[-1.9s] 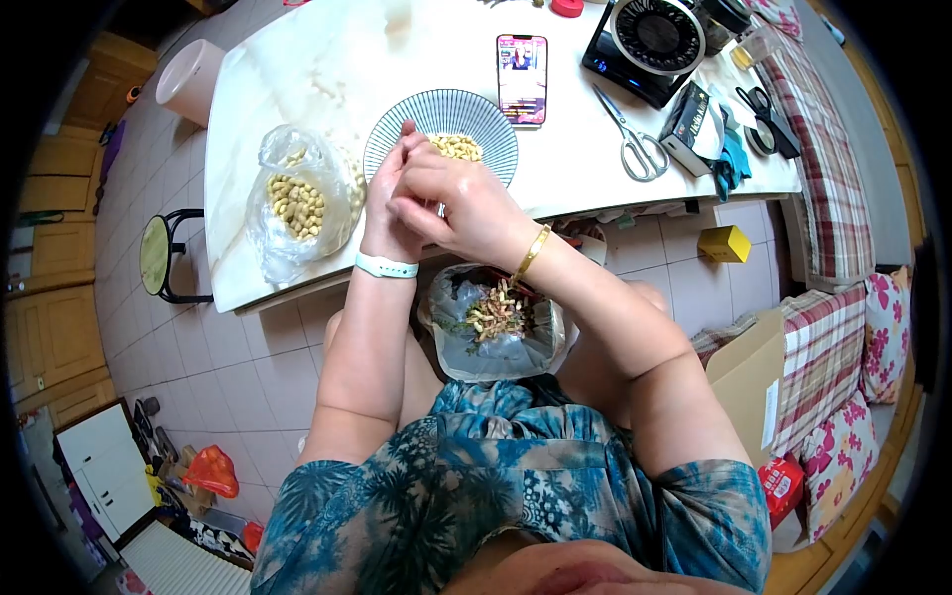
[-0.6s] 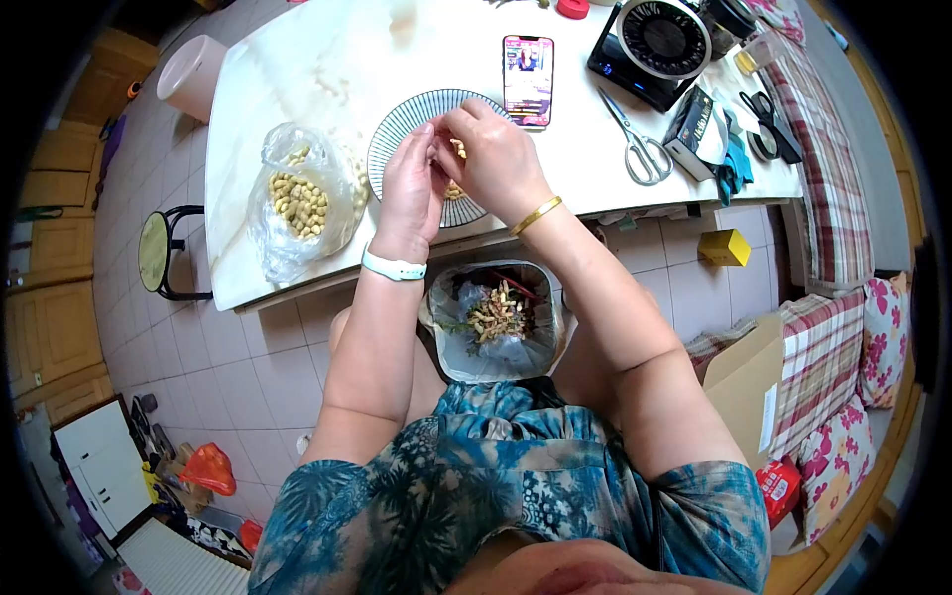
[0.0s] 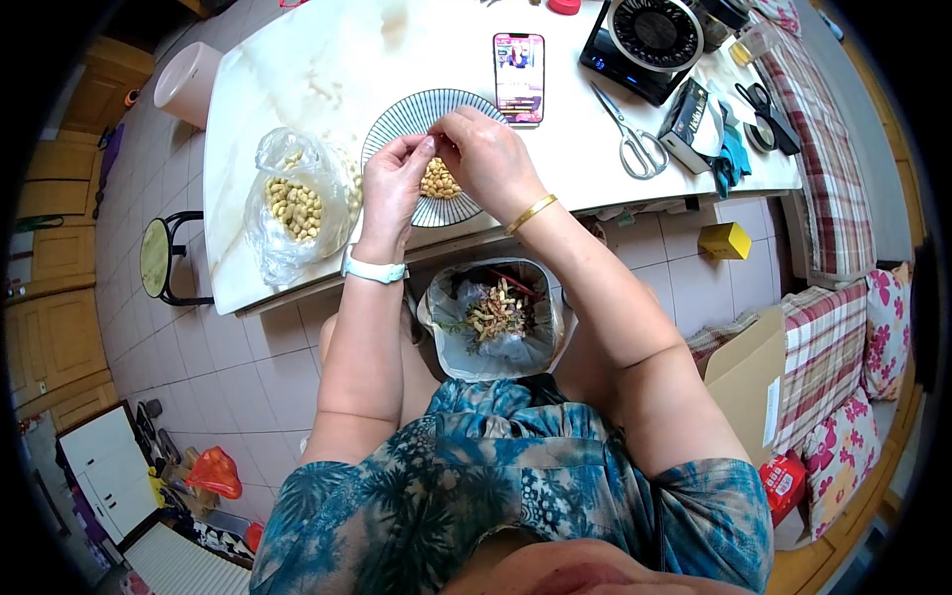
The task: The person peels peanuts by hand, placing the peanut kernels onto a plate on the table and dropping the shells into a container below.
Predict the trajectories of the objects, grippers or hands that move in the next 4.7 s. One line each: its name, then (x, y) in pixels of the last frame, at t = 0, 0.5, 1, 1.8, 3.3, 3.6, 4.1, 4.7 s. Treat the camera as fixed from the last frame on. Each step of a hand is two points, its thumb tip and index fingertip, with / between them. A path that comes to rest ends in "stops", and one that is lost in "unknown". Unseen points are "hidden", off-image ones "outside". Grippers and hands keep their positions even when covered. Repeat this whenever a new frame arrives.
left hand: (433, 140)/(439, 141) (428, 137)/(434, 140) (426, 136)/(432, 140) (424, 141)/(426, 143) (460, 177)/(479, 209) (359, 143)/(388, 136) (353, 143)/(402, 127) (412, 150)/(433, 145)
right hand: (442, 140)/(444, 137) (437, 144)/(441, 136) (435, 146)/(436, 136) (442, 142)/(438, 137) (456, 141)/(453, 141) (426, 150)/(424, 136) (424, 177)/(422, 170) (438, 152)/(426, 135)

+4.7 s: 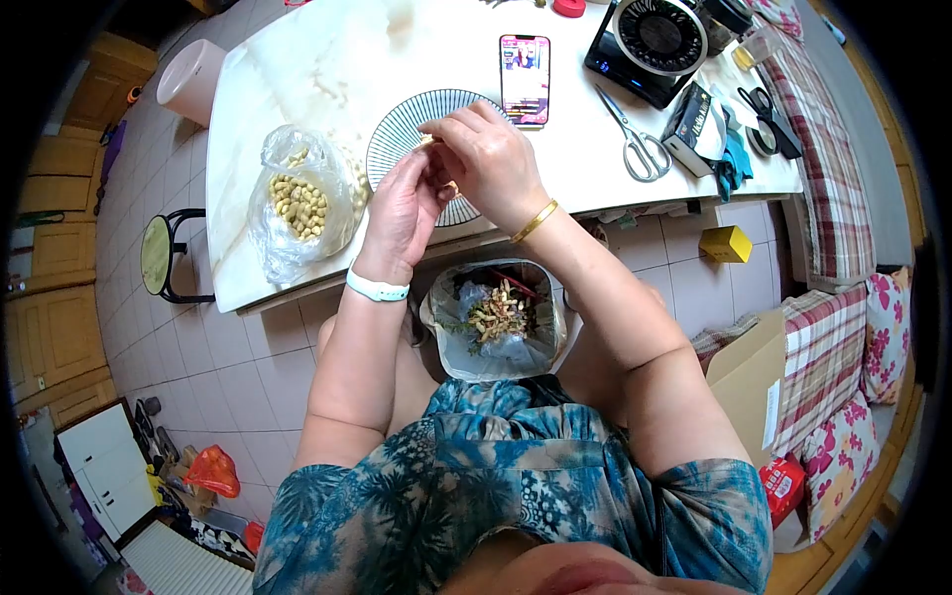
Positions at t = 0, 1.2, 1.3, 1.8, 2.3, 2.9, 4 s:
left hand: (419, 150)/(439, 145) (423, 139)/(443, 152) (423, 139)/(443, 151) (432, 139)/(450, 153) (437, 140)/(455, 154) (403, 137)/(420, 153) (449, 145)/(443, 153)
right hand: (445, 152)/(433, 134) (442, 148)/(445, 143) (443, 148)/(445, 144) (446, 145)/(450, 143) (445, 142)/(445, 140) (439, 164)/(442, 164) (460, 272)/(461, 266)

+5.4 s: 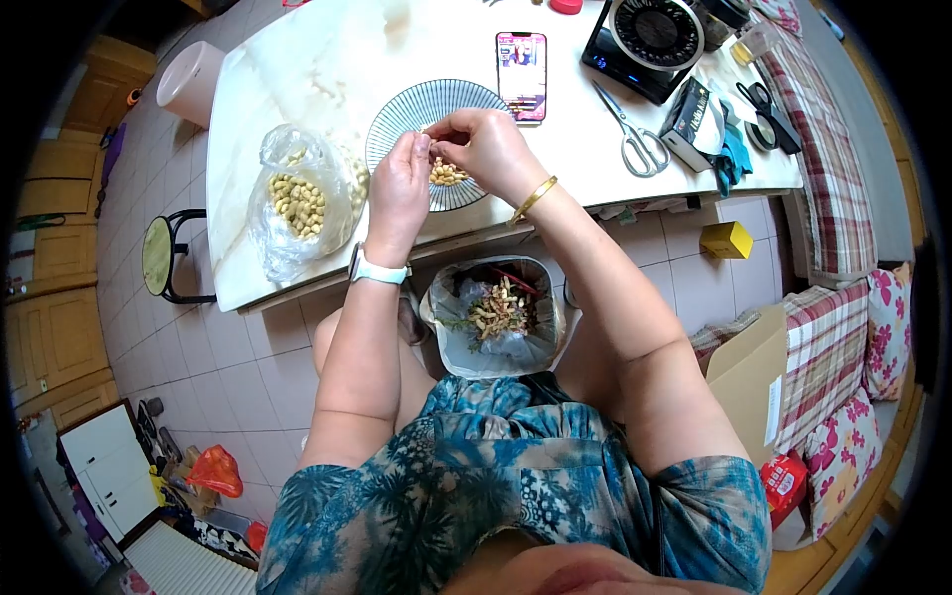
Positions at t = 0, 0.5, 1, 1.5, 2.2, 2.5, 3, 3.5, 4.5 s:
left hand: (428, 135)/(431, 154) (498, 218)/(495, 234) (504, 305)/(506, 291) (500, 230)/(513, 249) (378, 130)/(421, 113) (373, 127)/(426, 111) (370, 125)/(429, 109) (424, 173)/(460, 171) (436, 146)/(426, 132)
right hand: (436, 145)/(435, 133) (453, 139)/(454, 134) (450, 153)/(445, 139) (447, 147)/(452, 143) (423, 158)/(419, 150) (430, 159)/(427, 152) (432, 155)/(426, 148) (444, 113)/(437, 101) (435, 134)/(432, 128)

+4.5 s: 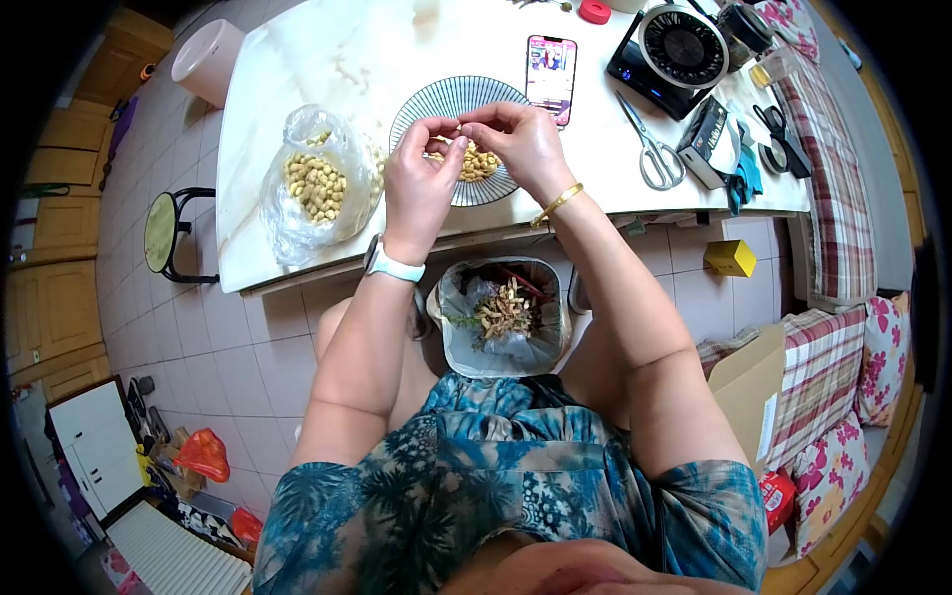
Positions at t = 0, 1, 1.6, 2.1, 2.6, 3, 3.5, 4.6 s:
left hand: (466, 141)/(456, 126) (468, 140)/(465, 130) (470, 140)/(466, 130) (458, 129)/(460, 125) (458, 149)/(457, 140) (433, 155)/(434, 138) (424, 160)/(422, 144) (437, 173)/(431, 145)
right hand: (465, 129)/(462, 123) (471, 127)/(473, 130) (473, 127)/(476, 129) (476, 223)/(475, 222) (479, 302)/(475, 299) (480, 164)/(479, 161) (469, 155)/(462, 153) (464, 175)/(465, 167)

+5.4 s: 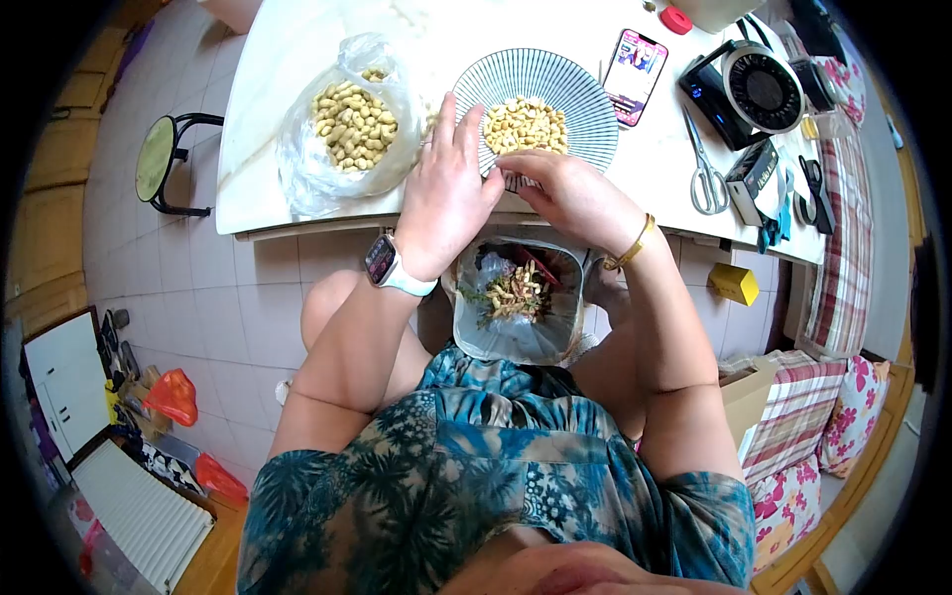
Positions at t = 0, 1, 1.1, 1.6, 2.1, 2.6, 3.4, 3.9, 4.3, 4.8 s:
peanut kernel: hidden hidden hidden (551, 103) (560, 127) (560, 139) hidden hidden hidden hidden
left hand: (494, 169)/(475, 106) (497, 182)/(480, 117) (498, 181)/(480, 116) (499, 166)/(483, 108) (556, 137)/(554, 125) (556, 140)/(553, 132) (545, 152)/(539, 143) (505, 137)/(506, 133) (456, 93)/(452, 90) (324, 144)/(328, 133)
right hand: (522, 192)/(504, 169) (547, 114)/(543, 111) (545, 112)/(541, 112) (550, 101)/(552, 101) (566, 130)/(566, 113) (569, 142)/(576, 121) (722, 564)/(748, 556) (736, 475)/(748, 484) (591, 135)/(587, 129) (543, 127)/(533, 116)

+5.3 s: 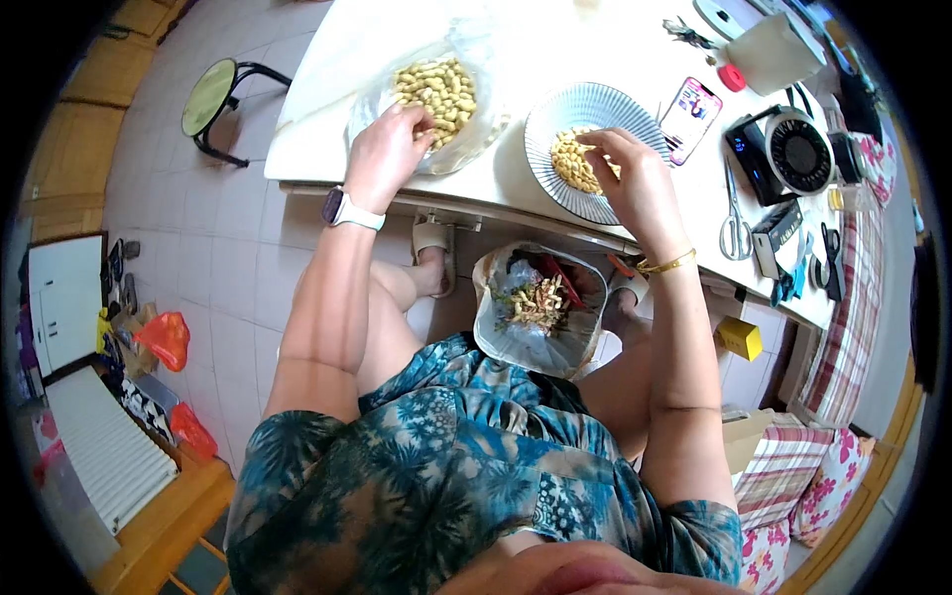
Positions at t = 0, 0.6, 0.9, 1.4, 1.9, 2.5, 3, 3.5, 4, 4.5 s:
peanut in its shell: hidden hidden (422, 98) (423, 92) (527, 110) (619, 139) hidden hidden hidden hidden
left hand: (431, 140)/(424, 127) (412, 106)/(419, 100) (420, 112)/(421, 105) (416, 94)/(417, 83) (505, 105)/(514, 103) (609, 141)/(611, 129) (433, 127)/(428, 119) (393, 105)/(389, 85) (405, 97)/(397, 85) (399, 95)/(396, 95)
right hand: (595, 155)/(586, 142) (608, 169)/(601, 157) (603, 171)/(599, 158) (592, 171)/(586, 157) (570, 159)/(567, 134) (616, 147)/(609, 135) (558, 163)/(552, 148) (566, 175)/(559, 155) (579, 200)/(572, 182) (610, 212)/(605, 191)

